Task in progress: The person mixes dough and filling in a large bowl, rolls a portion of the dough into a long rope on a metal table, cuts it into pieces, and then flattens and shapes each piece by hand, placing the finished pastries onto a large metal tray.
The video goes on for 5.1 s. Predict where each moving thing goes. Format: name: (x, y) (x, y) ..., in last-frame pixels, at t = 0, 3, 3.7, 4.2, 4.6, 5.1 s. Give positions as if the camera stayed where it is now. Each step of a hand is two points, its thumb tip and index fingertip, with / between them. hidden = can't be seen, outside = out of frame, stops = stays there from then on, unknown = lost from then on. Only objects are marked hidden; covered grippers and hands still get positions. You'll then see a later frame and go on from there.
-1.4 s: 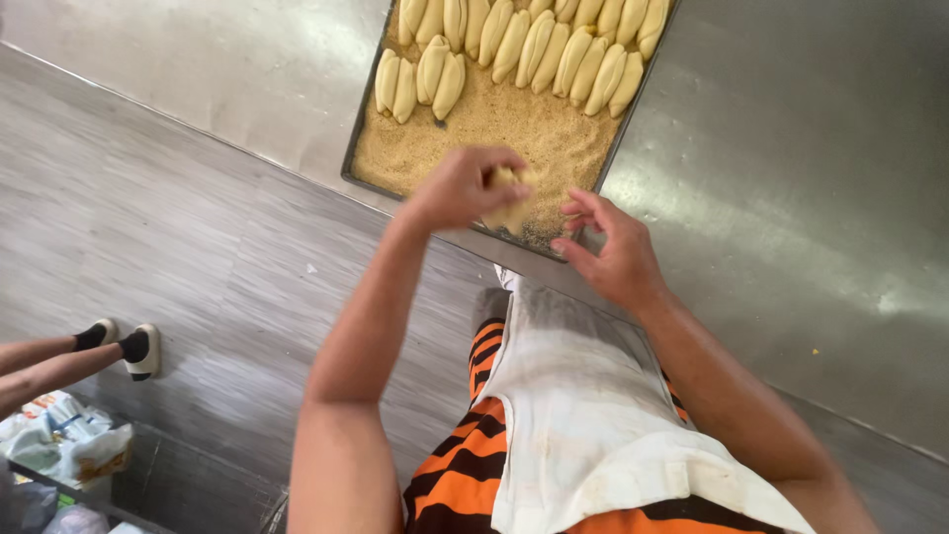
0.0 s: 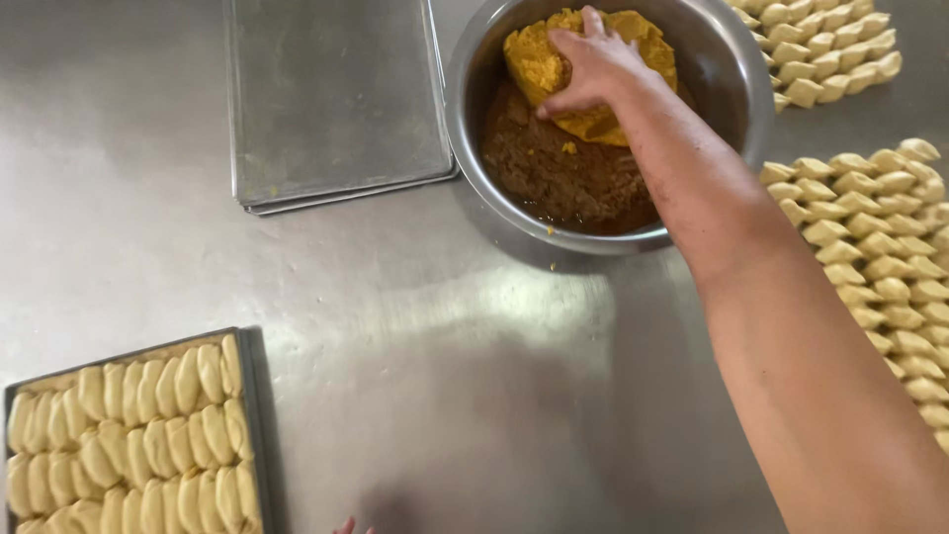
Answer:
yellow filling portion: (546, 62) outside (530, 411) (515, 434) outside (460, 495)
right hand: (537, 118)/(550, 21) outside/(534, 527) (497, 451)/(500, 405) (468, 445)/(504, 442) outside outside/(449, 506)

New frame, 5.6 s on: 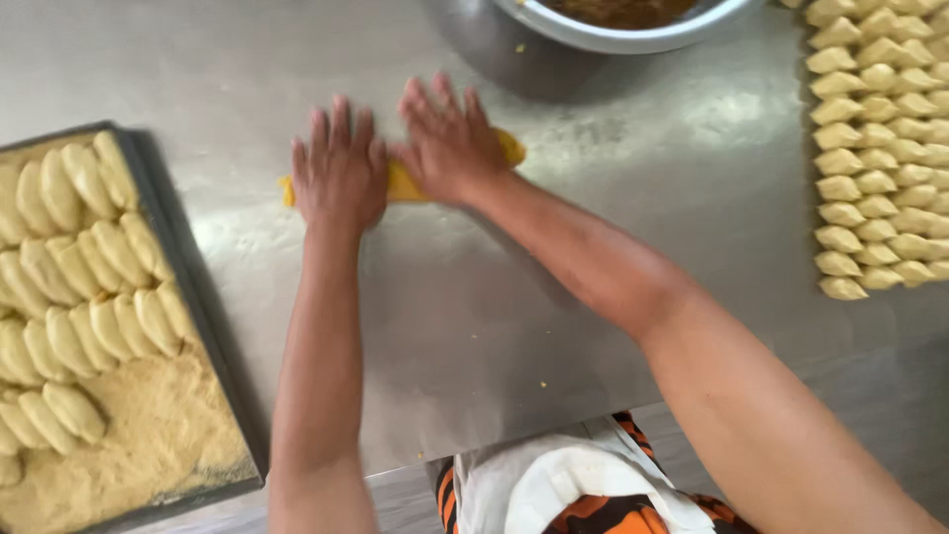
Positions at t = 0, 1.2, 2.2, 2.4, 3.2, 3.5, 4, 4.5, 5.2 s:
yellow filling portion: (403, 178) (477, 327) (430, 236) stops
pale dough piece: hidden (801, 258) (801, 258) (795, 308) (439, 337) (435, 368) (430, 381) (422, 397) (422, 448)
pale dough piece: hidden (807, 279) (807, 279) (815, 340) (657, 312) (636, 318) (639, 358) (637, 380) (631, 429)
left hand: (379, 151)/(361, 122) (433, 338)/(444, 306) (733, 322)/(760, 314) (771, 320)/(784, 314) (456, 353)/(429, 322) (464, 386)/(430, 345) (463, 298)/(422, 261) (422, 360)/(388, 329) (388, 429)/(361, 411)
right hand: (399, 158)/(406, 111) (578, 321)/(565, 307) (798, 386)/(812, 370) (797, 352)/(804, 338) (623, 326)/(630, 300) (610, 328)/(620, 295) (608, 254)/(631, 220) (572, 316)/(591, 278) (565, 275)/(565, 259)

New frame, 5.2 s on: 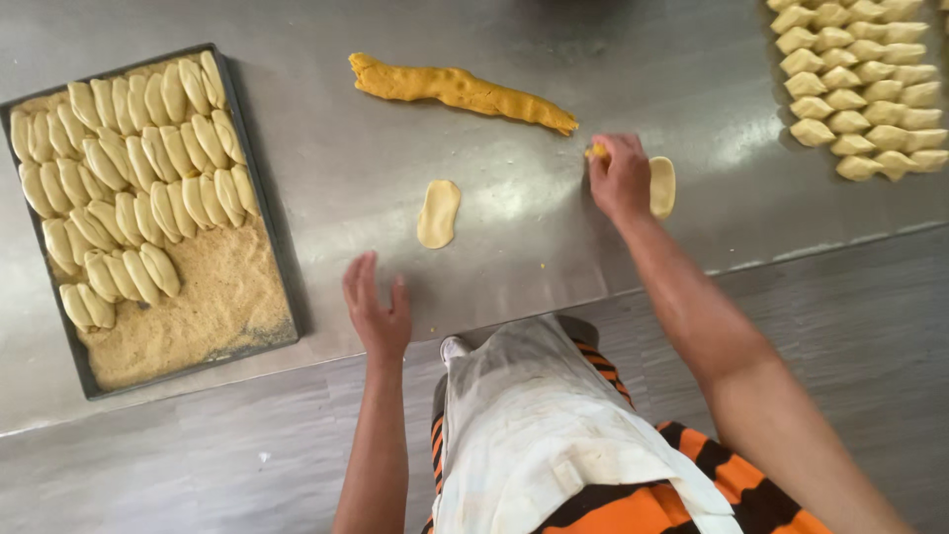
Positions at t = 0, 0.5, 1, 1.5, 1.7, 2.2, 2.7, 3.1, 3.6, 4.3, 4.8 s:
pale dough piece: (437, 214) (437, 214) (431, 192) (442, 229) (447, 244) (434, 191) hidden hidden hidden hidden (432, 263)
pale dough piece: (660, 187) (660, 187) (660, 187) (687, 172) (683, 188) (666, 135) (653, 191) hidden hidden hidden (464, 265)
small yellow filling bit: (596, 150) (509, 259) (650, 169) hidden hidden hidden hidden hidden hidden hidden hidden
left hand: (403, 277)/(379, 251) (501, 279)/(501, 260) (439, 217)/(426, 190) (466, 155)/(431, 118) (457, 158)/(426, 122) (441, 213)/(432, 210) (484, 132)/(465, 108) (477, 194)/(465, 169) (492, 207)/(475, 180) (446, 203)/(426, 170) (450, 259)/(435, 233)
right hand: (586, 157)/(588, 138) (505, 265)/(499, 253) (645, 183)/(656, 165) (594, 137)/(628, 97) (594, 131)/(624, 96) (634, 184)/(631, 178) (661, 62)/(664, 70) (665, 156)/(672, 164) (688, 132)/(694, 145) (641, 153)/(667, 118) (525, 251)/(528, 212)

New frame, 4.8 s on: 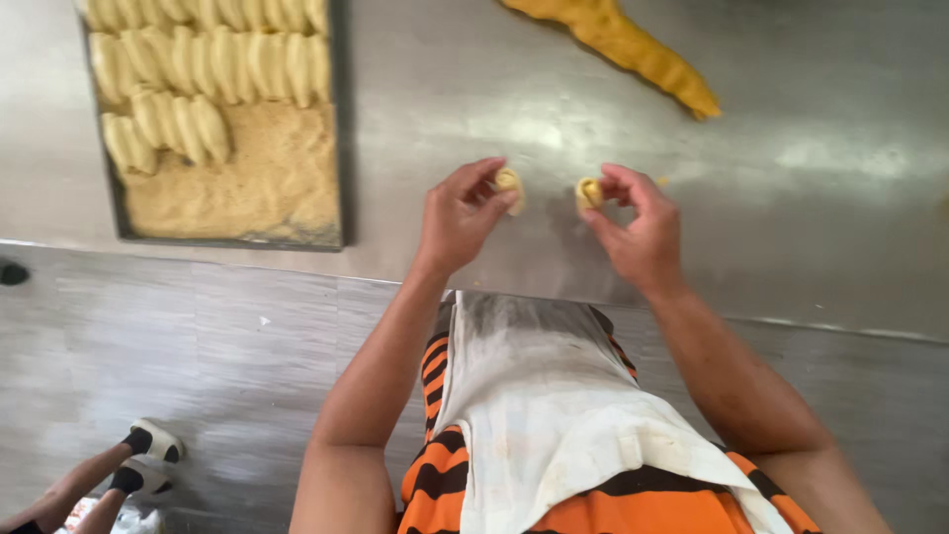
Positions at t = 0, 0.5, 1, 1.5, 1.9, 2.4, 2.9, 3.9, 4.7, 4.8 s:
pale dough piece: (509, 188) (448, 222) (380, 184) (244, 78) stops
pale dough piece: (590, 194) (480, 215) (636, 189) (519, 196) (493, 190) (371, 139) (369, 159) (270, 86) stops
pale dough piece: hidden hidden hidden hidden hidden hidden hidden outside (910, 146) (922, 142)
left hand: (514, 194)/(506, 161) (466, 211)/(468, 173) (392, 162)/(388, 131) (527, 194)/(526, 160) (455, 185)/(439, 152) (356, 147)/(347, 150) (356, 155)/(355, 133) (614, 114)/(622, 95) outside (945, 23)/(946, 15)
right hand: (591, 211)/(610, 170) (495, 213)/(496, 178) (658, 182)/(659, 145) (540, 198)/(540, 153) (506, 169)/(503, 159) (379, 129)/(387, 116) (383, 158)/(384, 148) (853, 134)/(880, 112) (847, 176)/(865, 158) (846, 178)/(868, 159)

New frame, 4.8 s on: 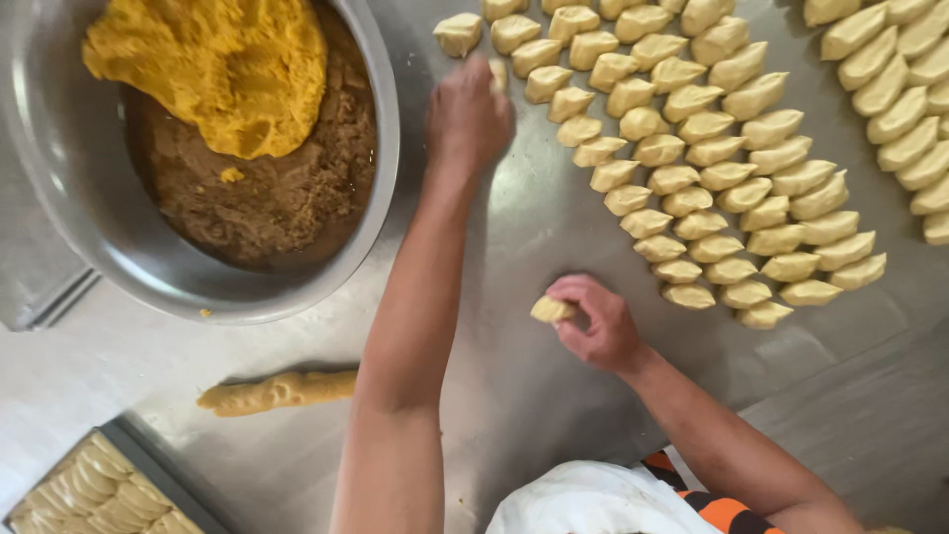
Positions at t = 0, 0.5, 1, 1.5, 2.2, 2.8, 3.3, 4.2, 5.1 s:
pale dough piece: (495, 77) outside outside outside outside outside outside (304, 509) hidden
pale dough piece: (552, 309) (481, 512) (426, 461) (418, 501) (423, 501) (428, 502) (428, 502) (416, 465) hidden
small yellow filling bit: hidden hidden hidden hidden hidden (359, 393) outside (445, 390) hidden
left hand: (499, 100)/(495, 86) outside (350, 533)/(313, 511) (294, 519)/(272, 495) (294, 517)/(253, 493) outside outside (332, 515)/(309, 500) (292, 479)/(247, 464)
right hand: (560, 321)/(558, 296) (504, 444)/(500, 430) (464, 440)/(464, 401) (419, 403)/(426, 377) (375, 433)/(352, 406) (361, 393)/(345, 387) outside (449, 408)/(454, 383) (398, 395)/(390, 353)

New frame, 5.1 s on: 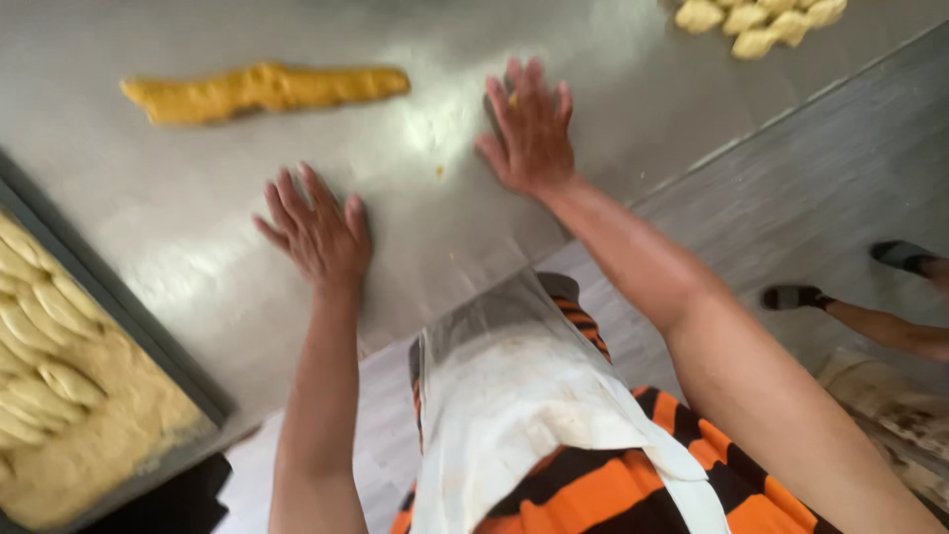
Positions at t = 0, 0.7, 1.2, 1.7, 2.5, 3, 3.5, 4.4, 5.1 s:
pale dough piece: hidden hidden hidden hidden hidden (355, 327) (312, 362) (190, 334) hidden
pale dough piece: hidden (520, 212) hidden hidden hidden (539, 286) (285, 417) (186, 356) hidden
left hand: (356, 192)/(308, 166) (352, 228)/(342, 246) (346, 239)/(326, 222) (381, 262)/(364, 241) (361, 250)/(315, 218) (369, 332)/(361, 317) (321, 369)/(300, 346) (204, 325)/(180, 310) (211, 360)/(214, 357)
right hand: (482, 141)/(499, 81) (515, 141)/(518, 135) (520, 147)/(543, 165) (558, 163)/(573, 168) (508, 163)/(517, 113) (563, 264)/(554, 239) (337, 367)/(321, 331) (547, 256)/(545, 228) (592, 239)/(594, 216)

